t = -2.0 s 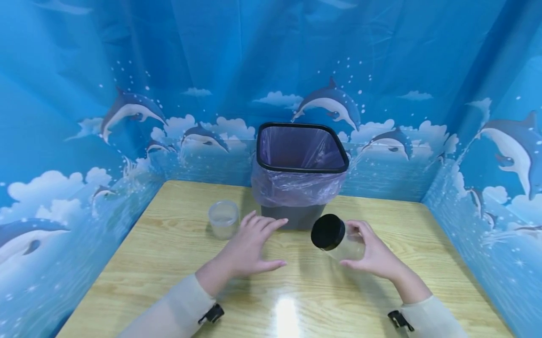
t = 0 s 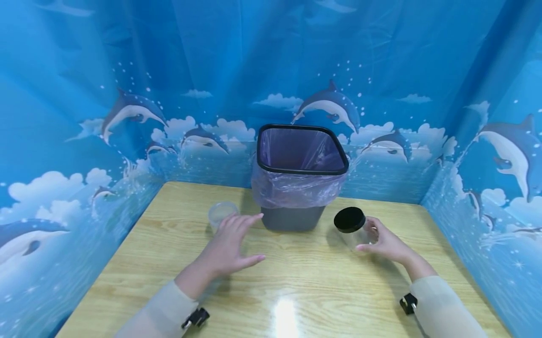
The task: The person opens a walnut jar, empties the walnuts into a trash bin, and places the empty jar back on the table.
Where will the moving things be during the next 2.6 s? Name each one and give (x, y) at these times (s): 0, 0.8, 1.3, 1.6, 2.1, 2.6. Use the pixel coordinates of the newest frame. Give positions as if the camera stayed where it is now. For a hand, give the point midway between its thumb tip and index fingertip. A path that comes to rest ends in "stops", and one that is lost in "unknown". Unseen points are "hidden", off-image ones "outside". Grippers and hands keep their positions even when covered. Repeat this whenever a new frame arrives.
left hand: (262, 236) (256, 235) (251, 232) (248, 231) (245, 229) (240, 227)

